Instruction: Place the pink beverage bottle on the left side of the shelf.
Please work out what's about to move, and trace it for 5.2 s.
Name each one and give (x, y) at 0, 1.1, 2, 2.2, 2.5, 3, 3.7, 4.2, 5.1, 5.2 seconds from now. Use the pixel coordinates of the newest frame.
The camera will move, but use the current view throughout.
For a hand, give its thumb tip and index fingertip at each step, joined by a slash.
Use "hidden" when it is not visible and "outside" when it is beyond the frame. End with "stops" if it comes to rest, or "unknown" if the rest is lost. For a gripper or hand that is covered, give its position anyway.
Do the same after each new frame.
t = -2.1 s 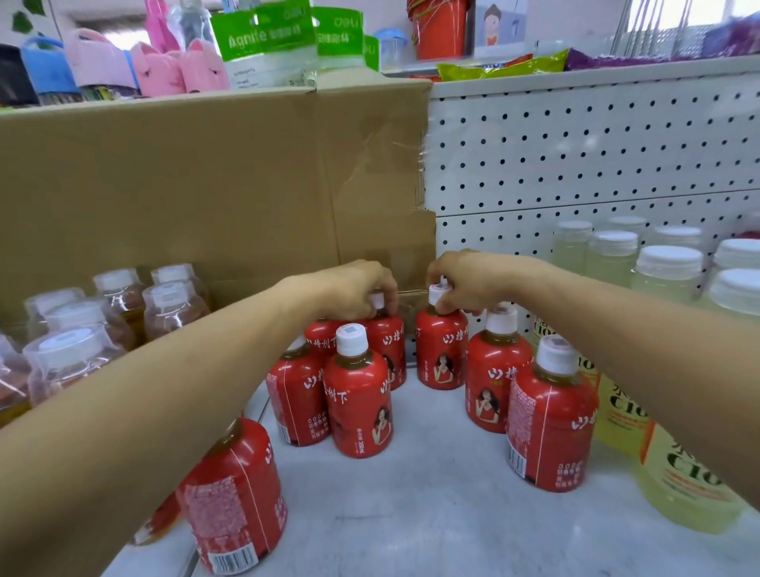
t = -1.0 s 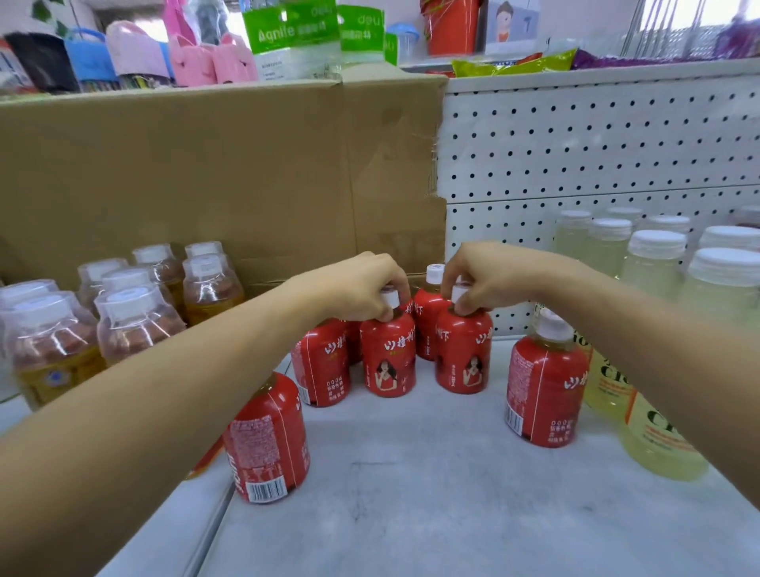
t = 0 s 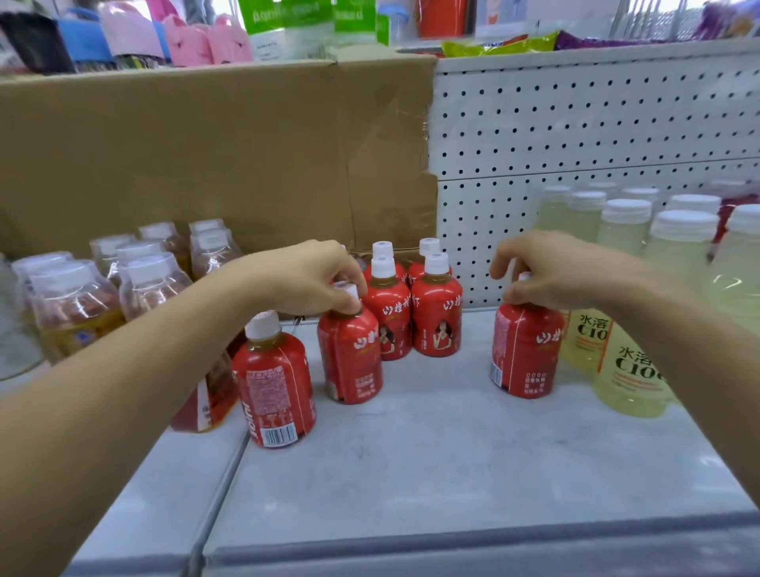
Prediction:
red juice bottle: (350, 349) (386, 359) (377, 346) stops
red juice bottle: (527, 345) (455, 353) (442, 333) stops
red juice bottle: (273, 387) (273, 387) (274, 387) (271, 389) (272, 386) (312, 417) (384, 429) (387, 400) (359, 410) (359, 410)
red juice bottle: (352, 284) (352, 284) (335, 294) (338, 298) (313, 279) (438, 345) (499, 396) (480, 388) (491, 386) (491, 386)
left hand: (363, 301)/(365, 298) (417, 299)/(376, 296) (301, 314)/(303, 320) (302, 318)/(297, 317) (278, 339)/(281, 312) (326, 352)/(326, 338) (409, 362)/(386, 338) (432, 460)/(374, 371) (216, 449)/(188, 386) (106, 404)/(47, 348)
right hand: (504, 291)/(494, 276) (425, 299)/(449, 293) (327, 252)/(320, 236) (333, 273)/(325, 265) (310, 244)/(314, 241) (394, 249)/(449, 276) (488, 426)/(496, 336) (456, 452)/(489, 368) (263, 412)/(292, 334) (145, 378)/(189, 300)

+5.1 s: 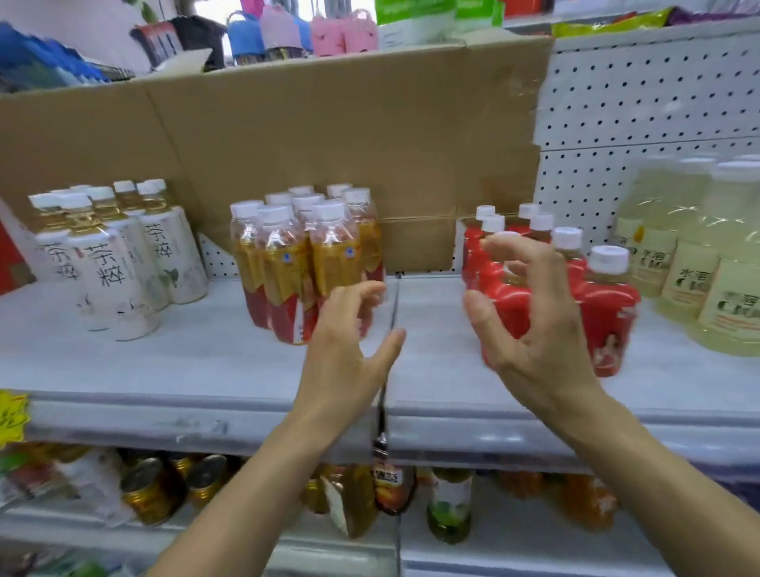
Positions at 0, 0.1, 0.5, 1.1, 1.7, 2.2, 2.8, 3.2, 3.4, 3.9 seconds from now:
gold and red energy drink bottle: (286, 276) (286, 276) (290, 280) (164, 290) stops
gold and red energy drink bottle: (338, 259) (338, 259) (348, 275) (443, 277) (443, 277) (443, 277) (443, 272) (407, 263) (409, 261) (380, 252)
gold and red energy drink bottle: hidden hidden (293, 206) (293, 206) (304, 264) (300, 263) (328, 263) (329, 259) (330, 258) (326, 252)
gold and red energy drink bottle: (366, 236) (366, 236) (366, 236) (366, 236) (380, 248) (377, 238) (360, 230) stops
left hand: (406, 330)/(387, 285) (326, 297)/(295, 254) (303, 252)/(274, 190) (186, 262)/(162, 211) (314, 229)/(313, 199) (312, 232)/(315, 194) (360, 224)/(327, 200) (347, 241)/(350, 202) (345, 239)/(349, 193) (337, 218)/(340, 172)
right hand: (467, 291)/(488, 240) (373, 271)/(397, 222) (315, 253)/(341, 213) (393, 195)/(425, 132) (371, 210)/(377, 194) (381, 205)/(363, 188) (415, 236)/(433, 214) (361, 203)/(411, 207) (383, 233)/(409, 204) (352, 219)/(376, 188)

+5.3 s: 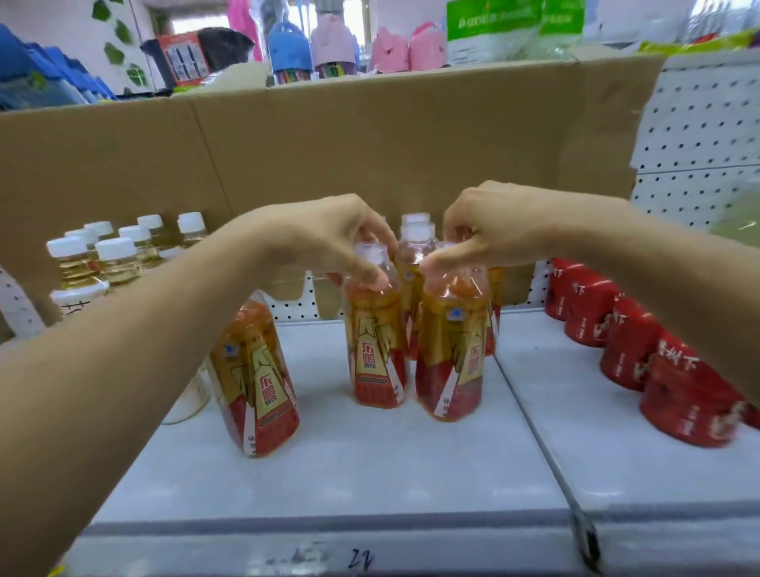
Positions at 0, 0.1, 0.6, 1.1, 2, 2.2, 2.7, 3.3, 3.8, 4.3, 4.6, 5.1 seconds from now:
gold and red energy drink bottle: (253, 375) (253, 375) (253, 375) (253, 375) (245, 372) (239, 368) (227, 370) (401, 369) (436, 363) (434, 366) (434, 366) hidden
gold and red energy drink bottle: (375, 331) (397, 333) (416, 325) (424, 320) (423, 328) (423, 328) (423, 328) (423, 328) (423, 328) (423, 328) (423, 328) hidden
gold and red energy drink bottle: (452, 339) (475, 331) (488, 324) (495, 318) (474, 339) (474, 339) (474, 339) (474, 339) (474, 339) (474, 339) hidden hidden
gold and red energy drink bottle: hidden hidden (376, 265) (376, 265) (368, 280) (372, 281) (317, 335) (479, 370) (527, 356) (517, 360) hidden hidden
white-label tea bottle: (87, 323) (87, 323) (87, 323) (87, 323) (87, 323) (87, 323) (87, 323) (87, 323) (87, 323) (87, 323) (87, 323) (34, 334)
white-label tea bottle: (143, 324) (143, 324) (143, 324) (143, 324) (143, 324) (143, 324) (143, 324) (143, 324) (143, 324) (143, 324) (143, 324) (199, 319)
left hand: (388, 281)/(399, 254) (411, 284)/(425, 256) (435, 381)/(414, 301) (470, 369)/(412, 306) (279, 279)/(259, 251) (278, 276)/(261, 258) (271, 338)/(225, 287) (438, 422)/(398, 350) (484, 427)/(426, 342) (378, 424)/(341, 354) (87, 363)/(27, 323) (96, 342)/(46, 298)
right hand: (414, 266)/(467, 262) (432, 265)/(494, 256) (473, 382)/(476, 319) (467, 366)/(488, 319) (345, 224)/(340, 200) (356, 247)/(363, 231) (303, 280)/(309, 259) (471, 353)/(482, 281) (495, 408)/(526, 348) (450, 360)/(491, 277) (156, 372)/(201, 298) (168, 344)/(202, 299)

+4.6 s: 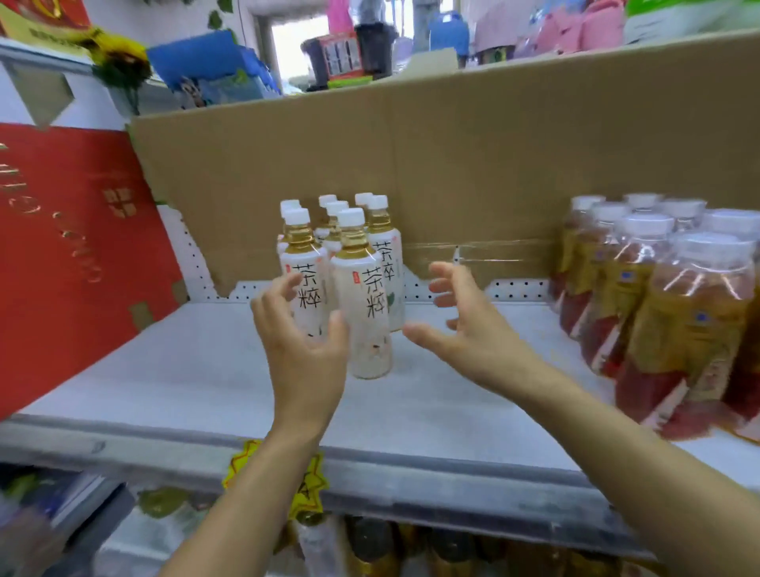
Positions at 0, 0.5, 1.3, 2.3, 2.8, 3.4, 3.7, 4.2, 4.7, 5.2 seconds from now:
white-label tea bottle: (304, 274) (276, 292) (203, 281) (203, 281) (203, 281) (203, 281) (203, 281) (203, 281) (203, 281) (241, 307)
white-label tea bottle: (361, 297) (392, 286) (439, 268) (439, 268) (439, 268) (439, 268) (439, 268) (439, 268) (439, 268) (380, 307)
white-label tea bottle: hidden (289, 271) (289, 271) (260, 271) (294, 259) (277, 211) stops
white-label tea bottle: (337, 226) (337, 226) (337, 226) (310, 253) (307, 248) (275, 212) stops
white-label tea bottle: (385, 262) (385, 262) (385, 262) (385, 262) (385, 262) (392, 261) (386, 261) (318, 278) (294, 229) (294, 229)
white-label tea bottle: (289, 226) (289, 226) (289, 226) (289, 226) (289, 226) (293, 265) (278, 269) (297, 284) (297, 214) (297, 214)
left hand: (337, 314)/(302, 275) (303, 303)/(265, 263) (312, 213)/(303, 189) (294, 224)/(304, 203) (325, 219)/(335, 197) (296, 209)/(303, 196) (277, 219)/(281, 209) (302, 225)/(319, 211) (219, 251)/(180, 224) (276, 348)/(269, 305)
right hand: (403, 326)/(427, 265) (370, 307)/(396, 270) (362, 202)/(373, 172) (344, 221)/(353, 211) (344, 219)/(352, 201) (395, 207)/(397, 209) (393, 217)/(400, 205) (327, 223)/(332, 212) (441, 260)/(505, 234) (360, 347)/(386, 305)

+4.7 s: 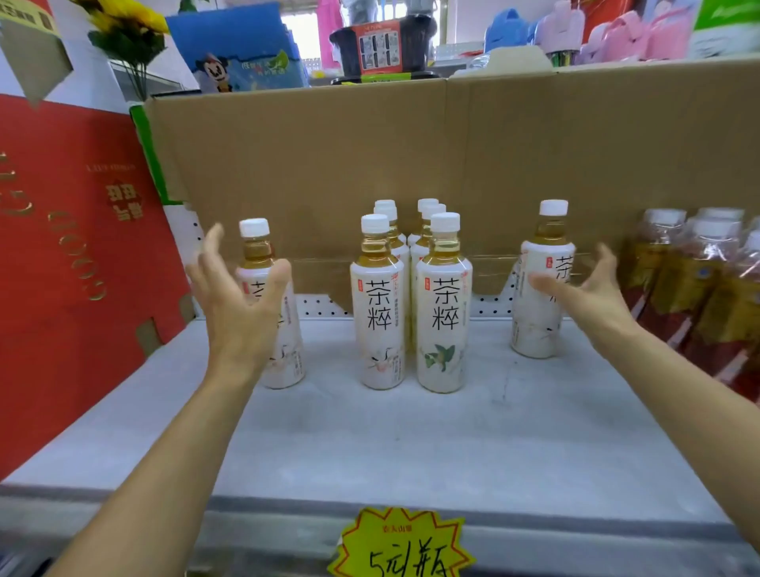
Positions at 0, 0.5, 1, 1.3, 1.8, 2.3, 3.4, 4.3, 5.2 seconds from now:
gold and red energy drink bottle: hidden hidden hidden hidden hidden outside (759, 339) (698, 338) (570, 337)
white-label tea bottle: (270, 309) (339, 335) (376, 337) (383, 327) (383, 326) (382, 323) (382, 323) (382, 323) hidden
white-label tea bottle: (543, 283) (509, 334) (455, 338) (444, 326) (445, 326) (452, 319) (452, 319) (452, 319) hidden
left hand: (287, 264)/(234, 229) (365, 383)/(350, 330) (418, 393)/(370, 295) (418, 381)/(394, 294) (420, 389)/(390, 305) (553, 392)/(516, 326) outside outside outside
right hand: (527, 275)/(589, 247) (475, 380)/(497, 329) (421, 409)/(460, 305) (410, 383)/(440, 307) (414, 394)/(444, 307) (653, 392)/(641, 368) outside outside outside

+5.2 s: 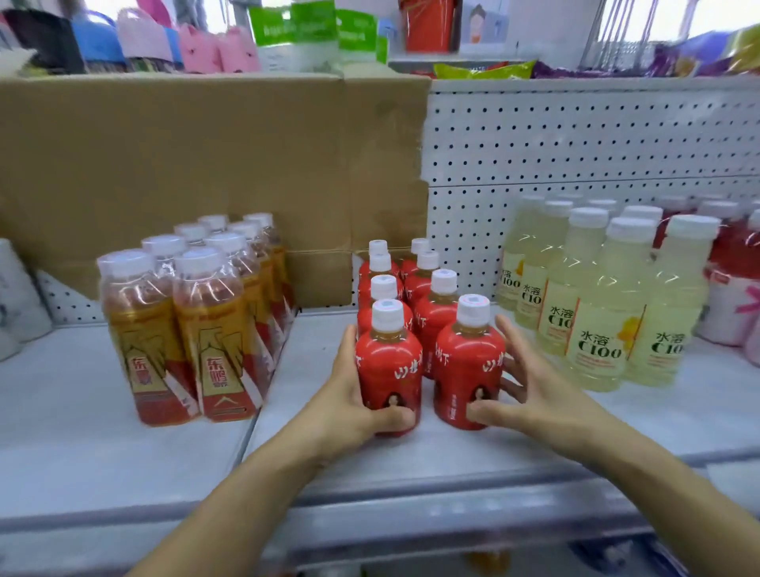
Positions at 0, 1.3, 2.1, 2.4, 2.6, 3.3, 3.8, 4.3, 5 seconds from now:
red juice bottle: (388, 372) (394, 358) (394, 358) (394, 358) (394, 358) (394, 358) hidden hidden hidden
red juice bottle: (469, 369) (455, 354) (455, 354) (455, 354) (455, 354) (455, 354) hidden hidden hidden
pale yellow C100 bottle: (608, 307) (608, 307) (591, 310) (585, 305) (584, 304) (605, 301) stops
pale yellow C100 bottle: (670, 303) (670, 303) (642, 306) (642, 300) (652, 299) (663, 298) stops
pink beverage bottle: (734, 285) (734, 285) (734, 285) (734, 285) (734, 285) (734, 285) (722, 307) outside outside
left hand: (415, 426)/(385, 318) (423, 341)/(379, 280) (621, 365)/(590, 288) (629, 358)/(577, 293) (622, 358)/(578, 286) outside outside outside outside
right hand: (461, 416)/(483, 311) (456, 360)/(473, 298) (657, 350)/(647, 283) (656, 345)/(640, 277) (662, 329)/(649, 264) outside outside outside outside

